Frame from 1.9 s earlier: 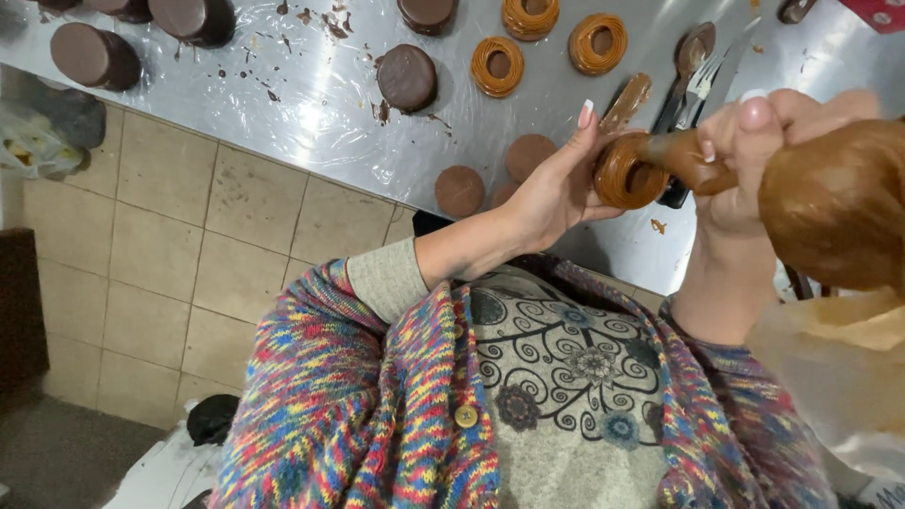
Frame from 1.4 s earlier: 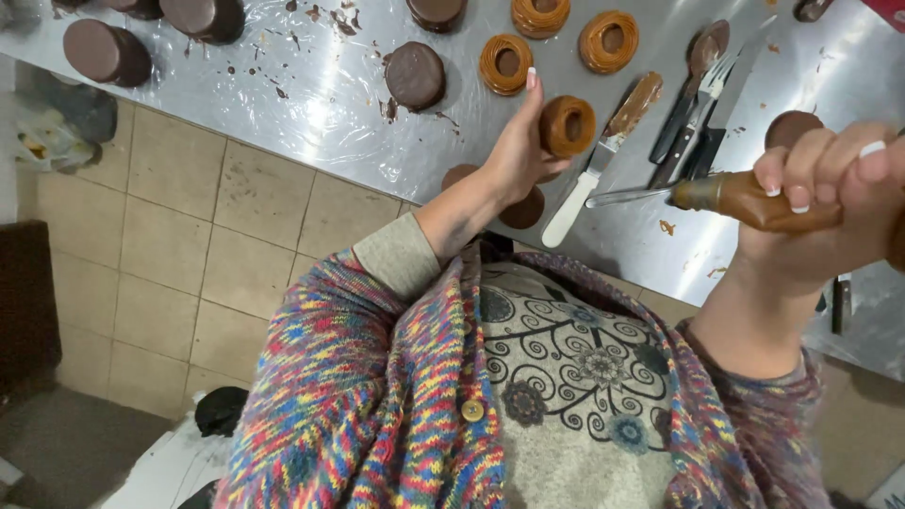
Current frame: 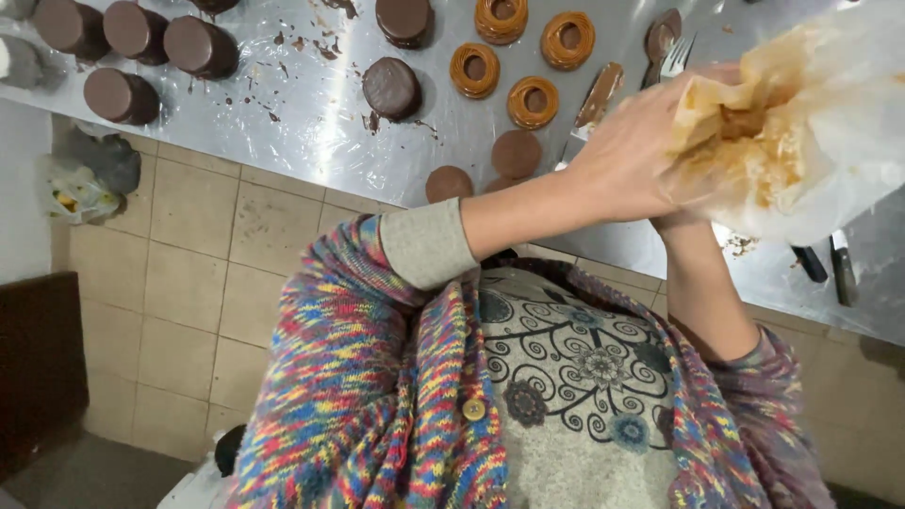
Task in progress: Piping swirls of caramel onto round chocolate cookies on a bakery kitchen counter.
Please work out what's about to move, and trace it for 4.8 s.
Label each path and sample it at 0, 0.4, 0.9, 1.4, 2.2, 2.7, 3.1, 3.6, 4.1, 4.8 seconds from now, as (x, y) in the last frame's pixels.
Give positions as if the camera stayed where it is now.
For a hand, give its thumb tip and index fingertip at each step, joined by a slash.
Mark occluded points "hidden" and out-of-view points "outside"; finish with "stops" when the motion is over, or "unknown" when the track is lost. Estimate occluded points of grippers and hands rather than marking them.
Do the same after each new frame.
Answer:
piping bag of caramel: (764, 134) (758, 151) (813, 156) (777, 167) (785, 181) (791, 187) (852, 225) (854, 246) (841, 249) (853, 277)
round chocolate cookie: (516, 153) (516, 153) (516, 153) (516, 153) (494, 147) (514, 165) (606, 201) (644, 239) (643, 244) (634, 227)
left hand: (726, 188)/(736, 82) (740, 154)/(746, 105) (771, 204)/(809, 66) (522, 165)/(482, 125) (497, 155)/(477, 130) (516, 150)/(530, 116) (551, 144)/(618, 148) (588, 173)/(662, 179) (586, 175)/(664, 183) (566, 164)/(653, 165)
right hand: (662, 122)/(694, 120) (723, 156)/(733, 124) (699, 153)/(716, 136) (772, 148)/(787, 135) (800, 163)/(808, 159) (797, 163)/(808, 171) (779, 183)/(808, 185) (776, 183)/(812, 198) (756, 187)/(796, 195) (761, 201)/(802, 220)

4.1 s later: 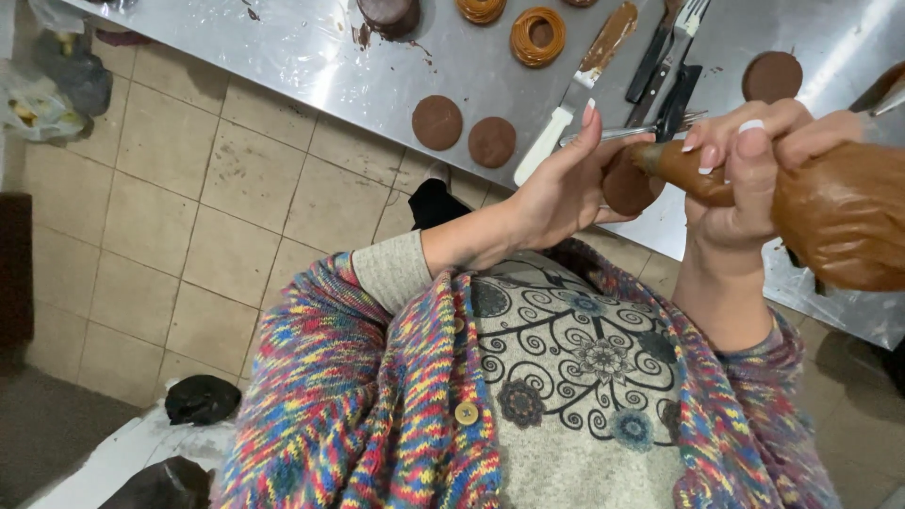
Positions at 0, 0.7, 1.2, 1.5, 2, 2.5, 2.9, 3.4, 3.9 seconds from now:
piping bag of caramel: (827, 205) (832, 239) (837, 200) (809, 210) (834, 207) (812, 189) (768, 205) (753, 225) (751, 220)
round chocolate cookie: (632, 180) (628, 157) (629, 170) (621, 163) (619, 154) (615, 166) (531, 125) (473, 81) (451, 71)
left hand: (582, 113)/(658, 141) (564, 96)/(651, 120) (573, 106)/(657, 132) (562, 100)/(647, 126) (554, 93)/(644, 117) (561, 101)/(644, 130) (477, 78)/(553, 94) (449, 10)/(470, 26) (443, 23)/(434, 37)
right hand: (753, 133)/(791, 148) (754, 157)/(791, 180) (777, 117)/(793, 127) (719, 122)/(761, 143) (776, 120)/(809, 140) (726, 110)/(764, 119) (793, 159)/(798, 190) (818, 179)/(809, 224) (807, 183)/(802, 204)

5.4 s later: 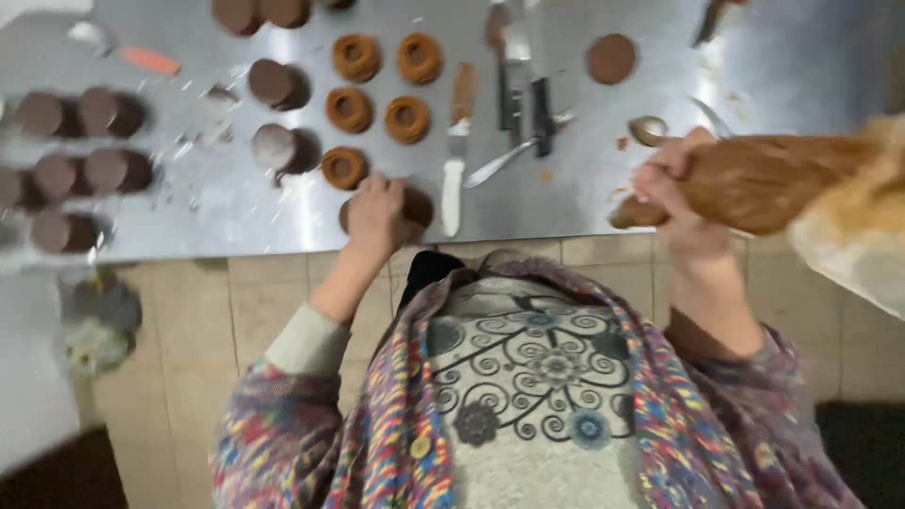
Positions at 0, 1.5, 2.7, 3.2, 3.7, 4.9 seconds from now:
piping bag of caramel: (764, 184) (645, 110) (645, 139) (615, 148) (618, 165) (601, 146)
round chocolate cookie: (413, 209) (471, 187) (501, 184) (507, 185) (495, 175) (492, 189)
left hand: (409, 223)/(404, 186) (435, 168)/(476, 153) (443, 162)/(514, 149) (441, 166)/(521, 153) (418, 165)/(500, 147) (417, 169)/(494, 153)
right hand: (645, 171)/(676, 175) (581, 82)/(590, 121) (582, 105)/(577, 134) (543, 131)/(548, 153) (539, 154)/(555, 175) (544, 134)/(553, 161)

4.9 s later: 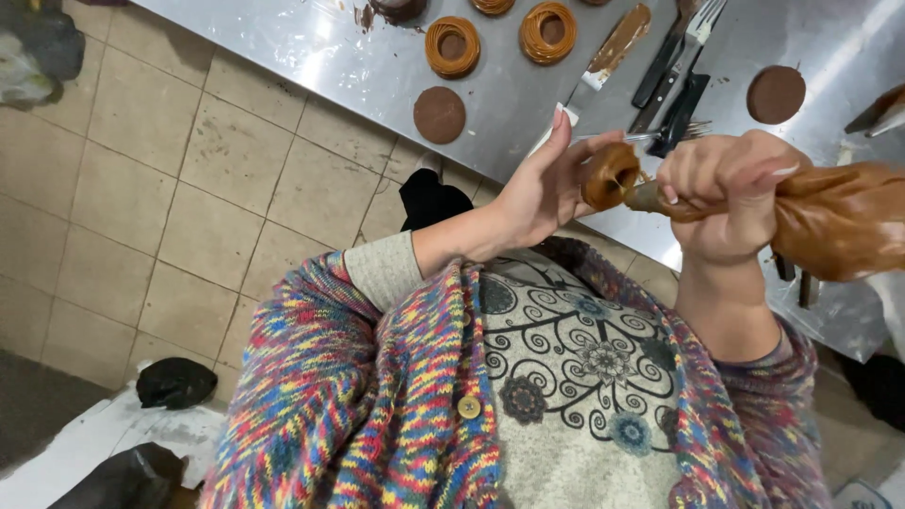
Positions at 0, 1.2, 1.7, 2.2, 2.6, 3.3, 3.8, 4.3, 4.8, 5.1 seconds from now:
piping bag of caramel: (820, 219) (784, 167) (766, 138) (802, 154) (776, 135) (781, 183) (790, 188) (788, 183) (799, 188) (803, 196)
round chocolate cookie: (609, 175) (526, 102) (526, 102) (526, 102) (526, 102) (525, 116) (528, 111) (535, 113) (539, 126) (531, 128)
left hand: (555, 113)/(628, 139) (696, 222)/(747, 45) (743, 119)/(778, 85) (787, 154)/(830, 64) (511, 148)/(508, 59) (522, 149)/(502, 53) (513, 141)/(502, 48) (540, 111)/(511, 78) (559, 99)/(544, 106) (544, 76)/(539, 96)
right hand: (778, 175)/(732, 197) (707, 160)/(712, 126) (766, 160)/(764, 118) (705, 118)/(705, 92) (709, 99)/(720, 93) (705, 129)/(714, 140) (716, 136)/(724, 148) (719, 134)/(726, 148) (730, 136)/(735, 148) (734, 142)/(739, 154)

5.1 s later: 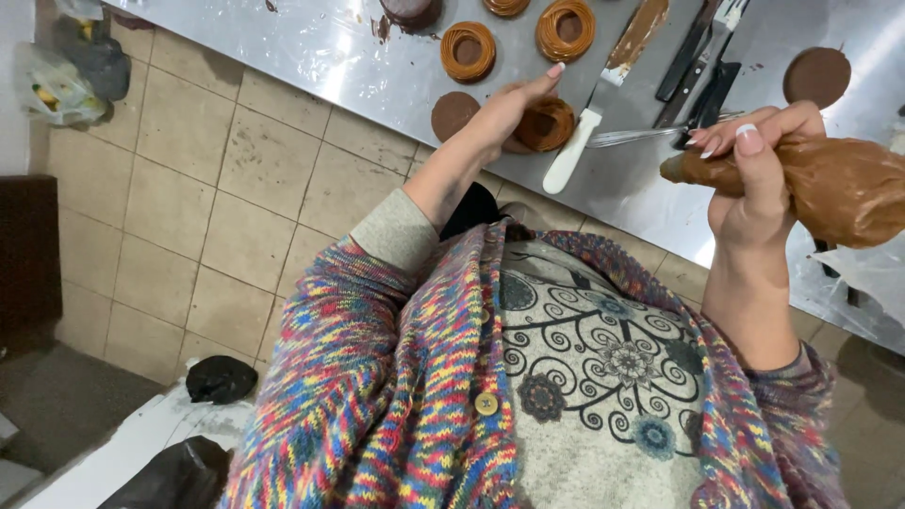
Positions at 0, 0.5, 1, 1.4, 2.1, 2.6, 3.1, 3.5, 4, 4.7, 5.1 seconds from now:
piping bag of caramel: (827, 187) (865, 179) (857, 189) (853, 184) (846, 212) (870, 199) (850, 174) (817, 190) (832, 223) (794, 344) (645, 351)
round chocolate cookie: (544, 124) (625, 139) (647, 158) (656, 163) (650, 143) (659, 154) (647, 153) (544, 113) (519, 86) stops
left hand: (556, 73)/(554, 91) (594, 80)/(638, 101) (611, 93)/(666, 118) (607, 95)/(671, 125) (578, 78)/(660, 105) (594, 85)/(674, 116) (584, 87)/(656, 118) (508, 62)/(539, 81) (545, 93)/(499, 38) outside (401, 476)/(526, 494)
right hand: (751, 133)/(758, 145) (778, 104)/(784, 140) (787, 99)/(804, 127) (776, 92)/(798, 116) (747, 131)/(786, 160) (812, 107)/(831, 127) (794, 118)/(815, 131) (859, 149)/(868, 162) (809, 172)/(813, 198) (772, 291)/(763, 326) (682, 332)/(672, 355)

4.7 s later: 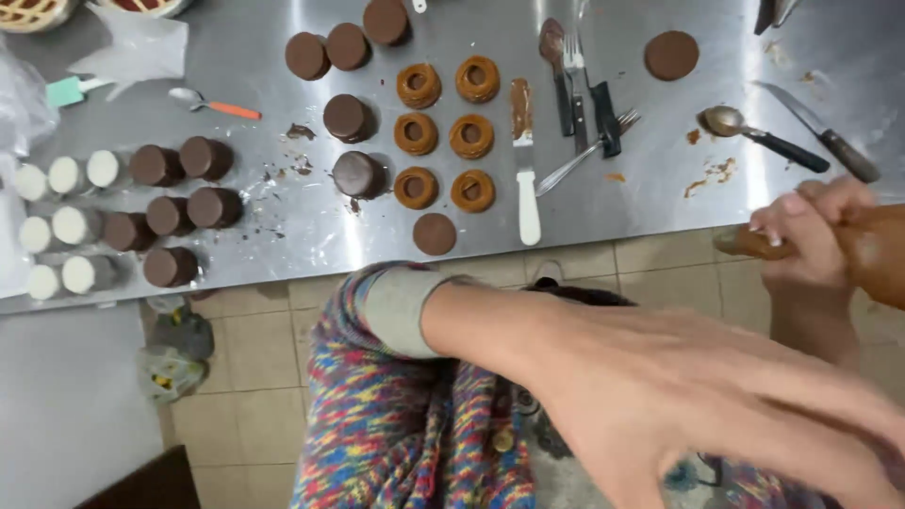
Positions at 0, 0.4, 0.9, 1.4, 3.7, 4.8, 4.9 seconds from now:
piping bag of caramel: (855, 247) (721, 330) (738, 407) outside hidden (697, 337) (706, 334)
left hand: outside/(857, 465) outside/(622, 492) outside (581, 362)/(591, 337) (453, 254)/(421, 217) (673, 370)/(703, 278) (676, 358)/(708, 294)
right hand: (793, 215)/(815, 248) (740, 294)/(748, 320) (779, 392)/(784, 418) (847, 446)/(859, 491) unknown

